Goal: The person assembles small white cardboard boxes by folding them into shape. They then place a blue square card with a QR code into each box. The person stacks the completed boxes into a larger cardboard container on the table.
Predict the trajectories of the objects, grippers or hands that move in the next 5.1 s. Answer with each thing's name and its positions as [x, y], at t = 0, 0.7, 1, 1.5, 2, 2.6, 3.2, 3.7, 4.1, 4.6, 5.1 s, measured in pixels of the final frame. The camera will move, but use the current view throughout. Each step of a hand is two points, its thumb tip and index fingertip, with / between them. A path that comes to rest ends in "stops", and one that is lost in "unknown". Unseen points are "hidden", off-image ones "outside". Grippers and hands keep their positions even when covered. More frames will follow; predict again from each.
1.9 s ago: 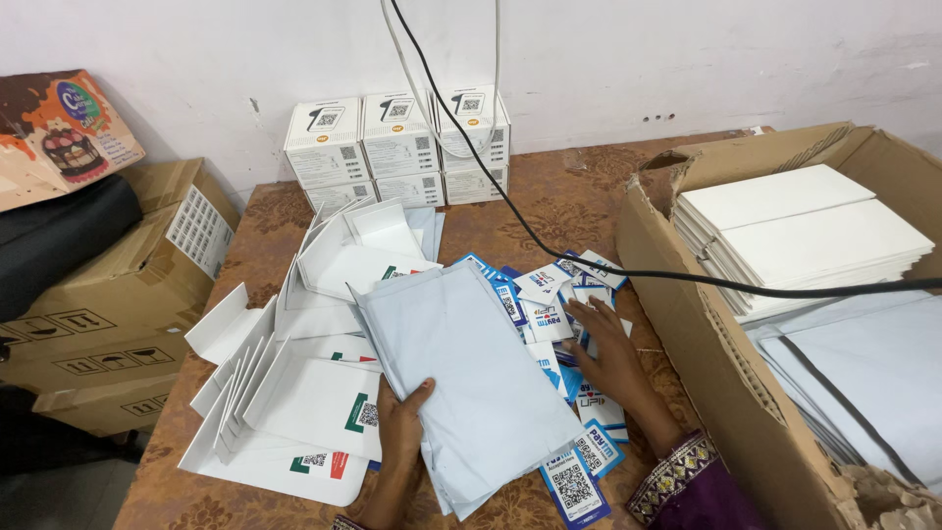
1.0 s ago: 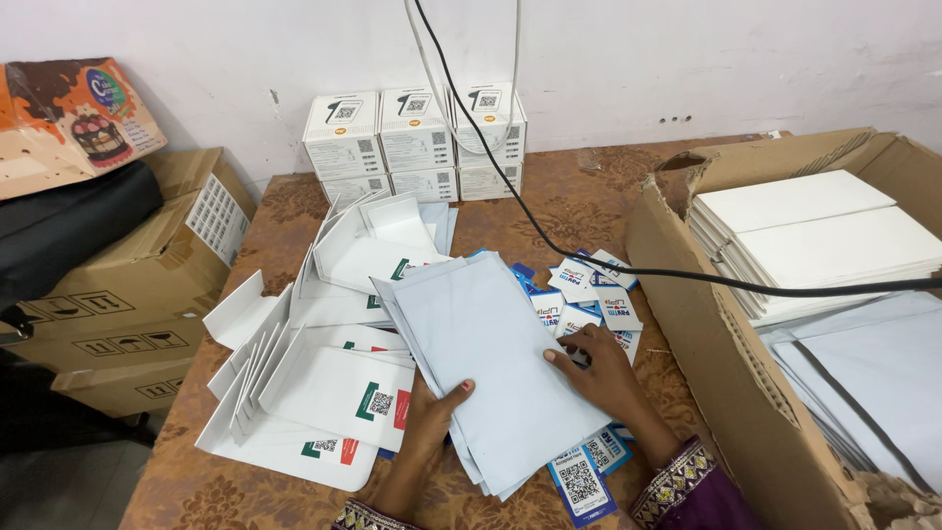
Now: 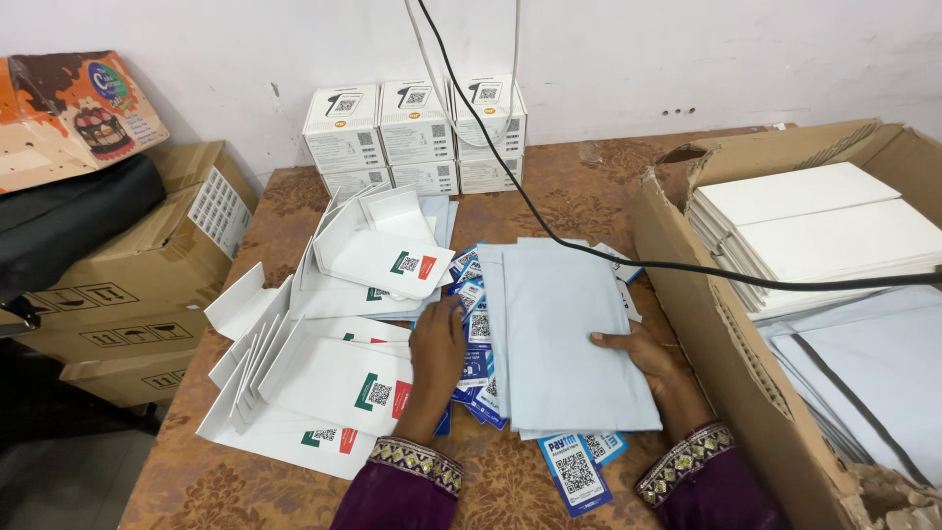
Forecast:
stack of light blue mailer bags: [567, 336] [568, 332] [572, 332] [573, 334] [607, 328] [630, 377] [628, 374] [634, 373] [628, 381] [625, 384] [602, 384]
light blue mailer bag: [439, 221] [439, 221] [439, 221] [447, 220] [559, 258] [515, 359] [510, 378] [509, 373] [511, 375] [496, 378] [502, 382]
nested bunch of white QR stands: [371, 250] [371, 250] [380, 244] [380, 244] [440, 232] [467, 247] stops
left hand: [458, 308]/[457, 299] [415, 313]/[426, 296] [412, 314]/[427, 292] [428, 292]/[442, 265] [509, 257]/[527, 231] [497, 415]/[524, 367] [542, 520]/[549, 439] [492, 404]/[434, 364] [450, 379]/[444, 372] [575, 402]/[566, 378] [493, 382]/[447, 359]
right hand: [590, 337]/[590, 326] [594, 334]/[595, 324] [596, 333]/[594, 324] [601, 337]/[599, 324] [638, 324]/[633, 320] [668, 374]/[660, 368] [644, 382]/[643, 360] [635, 378]/[640, 365] [635, 385]/[646, 358] [651, 352]/[637, 366] [626, 386]/[637, 372]

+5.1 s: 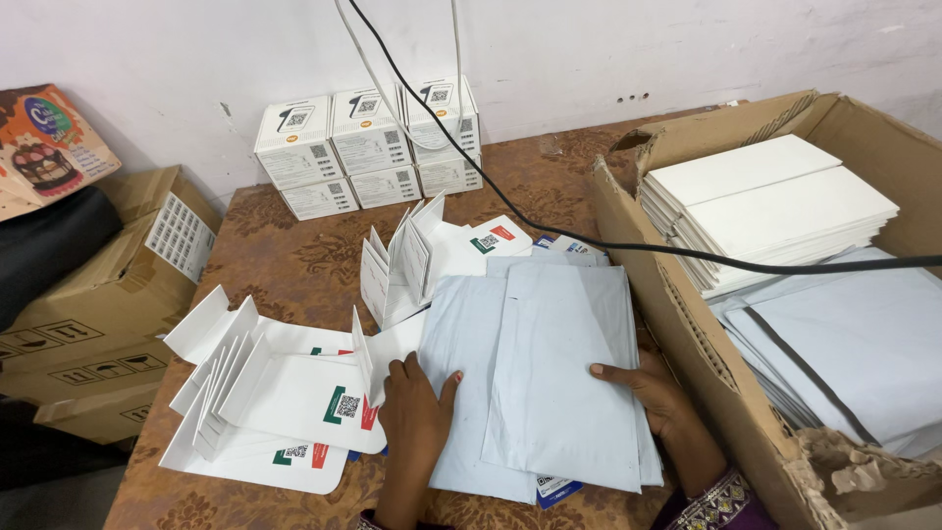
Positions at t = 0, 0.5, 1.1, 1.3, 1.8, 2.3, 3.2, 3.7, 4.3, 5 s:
stack of light blue mailer bags: [571, 371] [569, 369] [569, 367] [569, 365] [573, 353] [586, 256] [717, 279] [869, 323] [842, 325] [842, 325]
light blue mailer bag: [468, 380] [448, 367] [553, 358] [555, 356] [566, 354] [566, 267] [721, 280] [870, 322] [856, 329] [856, 329]
left hand: [460, 380]/[413, 362] [410, 354]/[411, 351] [516, 364]/[494, 347] [526, 378]/[497, 354] [533, 373]/[510, 340] [556, 350]/[530, 307] [702, 330]/[680, 290] [848, 346]/[821, 283] [840, 324]/[821, 296] [586, 405]/[594, 377]
right hand: [591, 371]/[605, 356] [592, 372]/[599, 355] [619, 336]/[607, 346] [590, 367]/[598, 355] [606, 378]/[609, 342] [624, 350]/[639, 299] [806, 392]/[864, 318] [927, 372]/outside outside/[936, 402] [680, 383]/[695, 378]

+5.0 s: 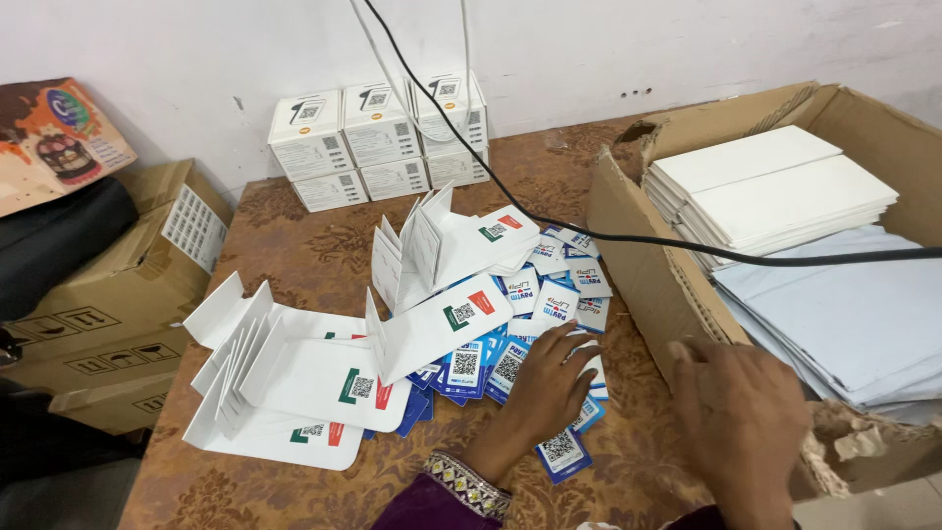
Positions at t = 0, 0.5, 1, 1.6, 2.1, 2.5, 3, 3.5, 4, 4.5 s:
white folded QR stand: [437, 325] [437, 325] [445, 324] [444, 339] [513, 363] [546, 338] [548, 338] [576, 320] stops
white folded QR stand: hidden hidden hidden hidden hidden hidden [451, 262] [476, 299] [477, 308] [464, 304]
left hand: [589, 376]/[596, 349] [479, 362]/[486, 353] [475, 357]/[486, 356] [453, 355]/[453, 346] [498, 366]/[503, 369] [450, 292]/[422, 272] [432, 274]/[419, 263] [430, 285]/[411, 265] [543, 367]/[502, 314] [526, 361]/[499, 336]
right hand: [677, 347]/[691, 344] [519, 334]/[491, 302] [515, 336]/[497, 315] [503, 421]/[506, 405] [522, 350]/[514, 321] [560, 326]/[547, 308] [564, 319]/[555, 309] [588, 300]/[572, 289] stops

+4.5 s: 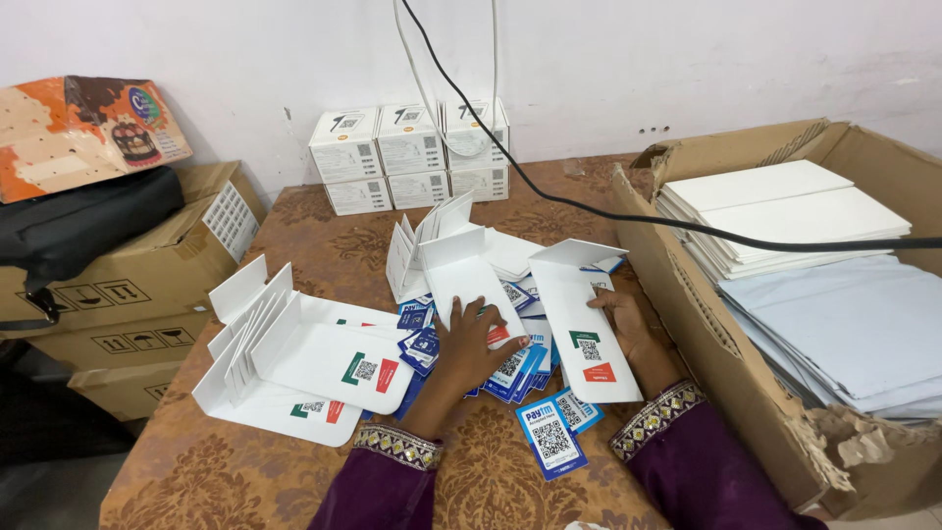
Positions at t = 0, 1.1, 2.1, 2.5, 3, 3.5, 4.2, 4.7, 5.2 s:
white folded QR stand: [583, 321] [575, 323] [574, 319] [565, 307] [572, 298] [545, 321] [549, 321] [554, 309] hidden
white folded QR stand: [471, 287] [458, 297] [455, 289] [486, 284] [492, 291] [540, 318] [546, 316] [553, 306] [577, 302]
white folded QR stand: hidden hidden hidden [435, 288] [435, 288] [435, 288] [450, 295] [462, 294] [528, 317]
left hand: [527, 344]/[503, 323] [458, 329]/[436, 327] [439, 299]/[423, 298] [462, 301]/[455, 296] [461, 303]/[461, 293] [512, 331]/[501, 330] [469, 325]/[422, 298] [440, 307]/[425, 290] [495, 334]/[491, 303]
right hand: [593, 302]/[576, 291] [584, 302]/[571, 296] [585, 300]/[570, 291] [581, 301]/[577, 298] [589, 297]/[586, 300] [551, 306]/[563, 301] [557, 310]/[562, 298] [568, 303]/[570, 296] [577, 295]/[571, 292]

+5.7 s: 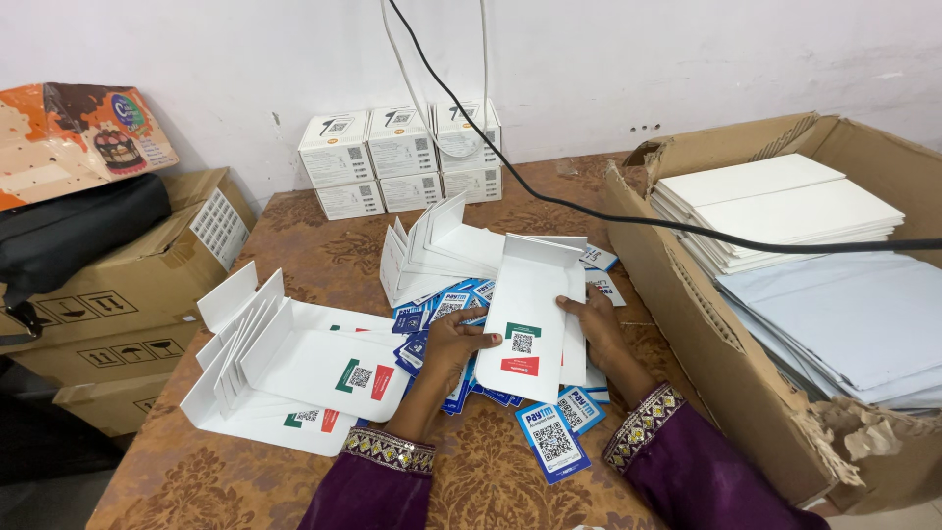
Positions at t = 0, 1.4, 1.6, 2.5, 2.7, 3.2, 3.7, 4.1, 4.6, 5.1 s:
white folded QR stand: [527, 319] [523, 325] [525, 324] [535, 323] [538, 325] [536, 324] [535, 324] [542, 310] [532, 258] [532, 254]
white folded QR stand: hidden hidden hidden [407, 281] [409, 280] [406, 282] [419, 280] [447, 305] [540, 337] [542, 335]
left hand: [501, 340]/[487, 312] [481, 314]/[480, 326] [427, 304]/[410, 290] [428, 312]/[395, 285] [417, 311]/[395, 285] [402, 299]/[388, 302] [386, 296]/[360, 277] [371, 271]/[383, 277] [477, 301]/[461, 282] [431, 299]/[400, 279]
right hand: [559, 300]/[568, 287] [550, 301]/[546, 296] stops

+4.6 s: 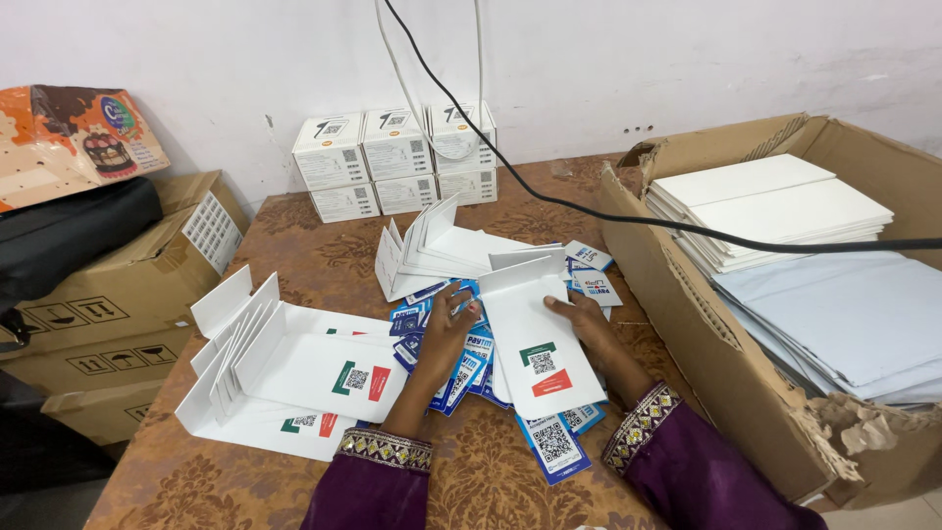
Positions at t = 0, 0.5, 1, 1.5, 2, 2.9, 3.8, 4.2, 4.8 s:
white folded QR stand: [537, 339] [538, 336] [539, 335] [540, 334] [540, 336] [570, 358] [576, 354] [570, 357] [573, 361]
white folded QR stand: [412, 277] [412, 277] [409, 273] [406, 269] [411, 272] [512, 349] [517, 341] [515, 341] [545, 319]
white folded QR stand: hidden hidden hidden hidden hidden [410, 275] [407, 273] [393, 268] [512, 352]
left hand: [475, 303]/[458, 284] [428, 301]/[397, 281] [418, 299]/[390, 278] [395, 292]/[379, 291] [371, 280]/[346, 260] [485, 297]/[471, 312] [389, 282]/[384, 285] [333, 248]/[332, 248] [473, 287]/[458, 287]

